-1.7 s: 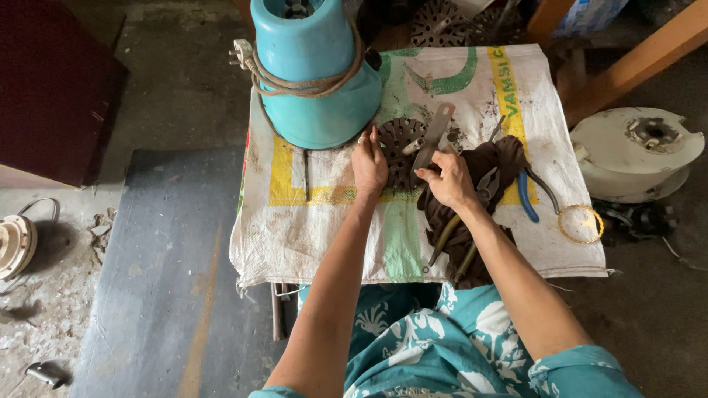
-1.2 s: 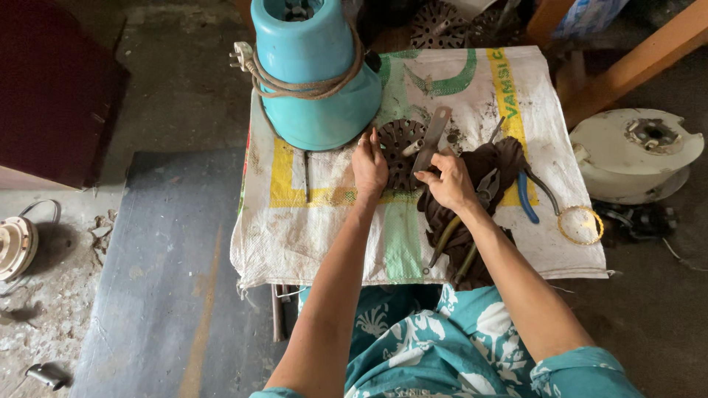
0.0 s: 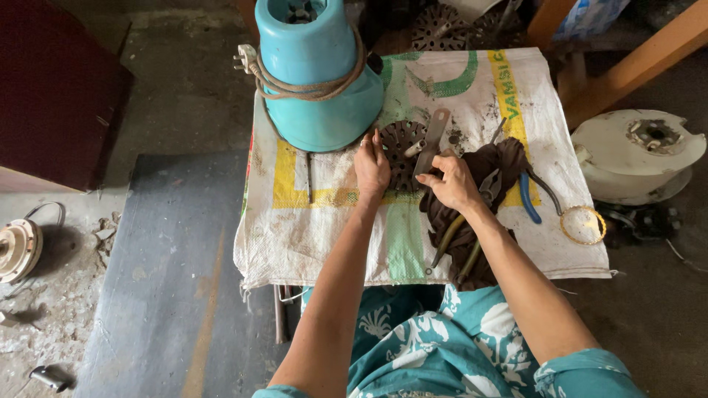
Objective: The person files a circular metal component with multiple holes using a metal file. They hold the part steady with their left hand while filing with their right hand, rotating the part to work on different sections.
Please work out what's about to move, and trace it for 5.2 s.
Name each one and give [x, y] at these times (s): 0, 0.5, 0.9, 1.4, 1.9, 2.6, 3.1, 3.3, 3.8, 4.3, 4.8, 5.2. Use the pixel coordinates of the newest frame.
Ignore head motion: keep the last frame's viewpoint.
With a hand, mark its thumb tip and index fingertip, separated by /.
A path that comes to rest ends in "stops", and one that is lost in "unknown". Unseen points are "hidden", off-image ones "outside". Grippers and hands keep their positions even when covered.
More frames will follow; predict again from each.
flat metal file: [433, 142] [470, 138] [450, 134] [435, 130] [432, 129] [438, 126] [433, 127] [431, 129] [430, 127] [431, 125] [434, 126] [429, 130]
round perforated metal disc with shaft: [403, 156] [390, 152] stops
left hand: [375, 134]/[376, 129] [363, 137]/[361, 138] [393, 153]/[358, 132] [377, 159]/[353, 133] stops
right hand: [418, 180]/[424, 170] [439, 162]/[442, 159] [427, 159]/[431, 152] [416, 160]/[419, 155] [415, 161]/[418, 154] [418, 156]/[425, 151] [416, 159]/[425, 156] [420, 163]/[418, 155] [418, 160]/[418, 155] [416, 158]/[418, 153] [416, 157]/[419, 151] [422, 162]/[418, 157]

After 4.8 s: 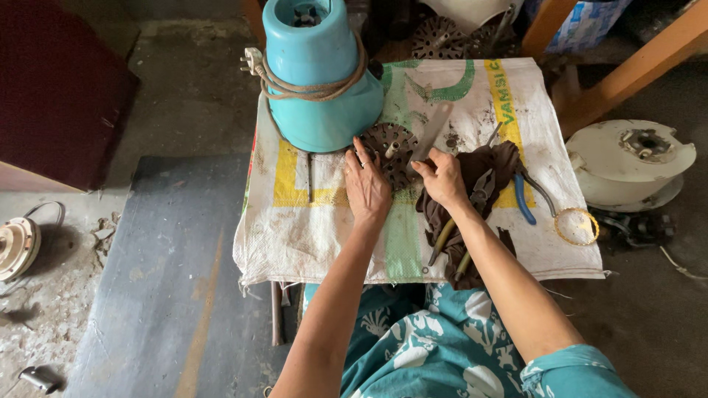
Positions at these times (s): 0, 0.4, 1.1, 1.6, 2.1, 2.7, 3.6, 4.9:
flat metal file: [431, 134] [427, 137] [430, 133] [425, 134] [438, 129] [422, 134] [441, 133] [458, 121]
right hand: [414, 163]/[416, 157] [419, 168]/[416, 163] [415, 164]/[416, 157] [412, 163]/[413, 161] [416, 159]/[417, 154] [414, 167]/[411, 158] [414, 157]/[428, 150] [430, 136]/[442, 149]

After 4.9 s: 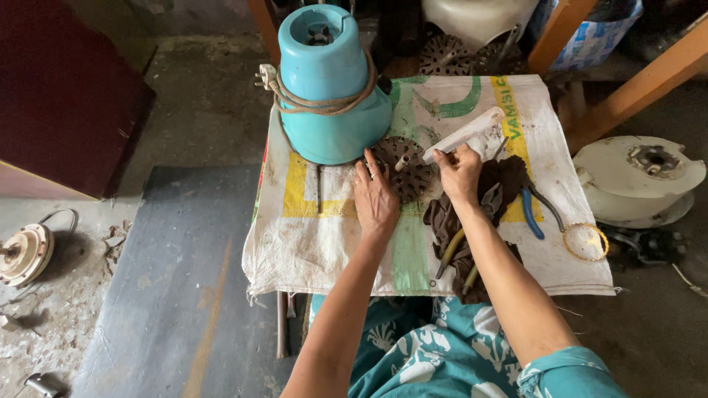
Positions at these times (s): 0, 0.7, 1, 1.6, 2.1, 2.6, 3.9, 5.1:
flat metal file: [464, 134] [448, 131] [455, 132] [453, 132] [452, 132] [442, 134] [452, 130] [447, 130]
right hand: [436, 148]/[448, 161] [425, 151]/[431, 152] [427, 151]/[431, 152] [426, 151]/[430, 151] [426, 149]/[429, 148] [418, 153]/[425, 154] [433, 155]/[441, 158] [431, 157]/[432, 153]

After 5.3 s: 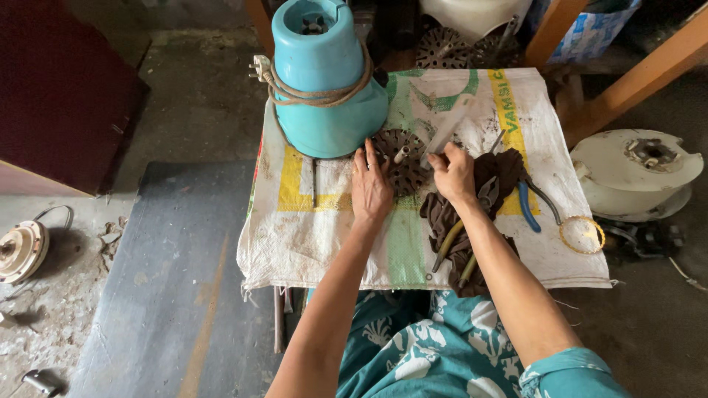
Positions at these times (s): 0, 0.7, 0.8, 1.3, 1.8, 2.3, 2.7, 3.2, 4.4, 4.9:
flat metal file: [448, 127] [462, 128] [463, 128] [458, 129] [442, 123] [435, 128] [440, 124] stops
round perforated metal disc with shaft: [397, 161] [404, 156] [403, 156] [402, 148] stops
left hand: [386, 164]/[364, 139] [383, 160]/[349, 157] [401, 155]/[368, 154] [380, 137]/[376, 130] [384, 143]/[374, 143] [383, 149]/[372, 143] [382, 150]/[370, 142] [384, 147]/[372, 142] [382, 153]/[369, 141] [384, 145]/[373, 143]

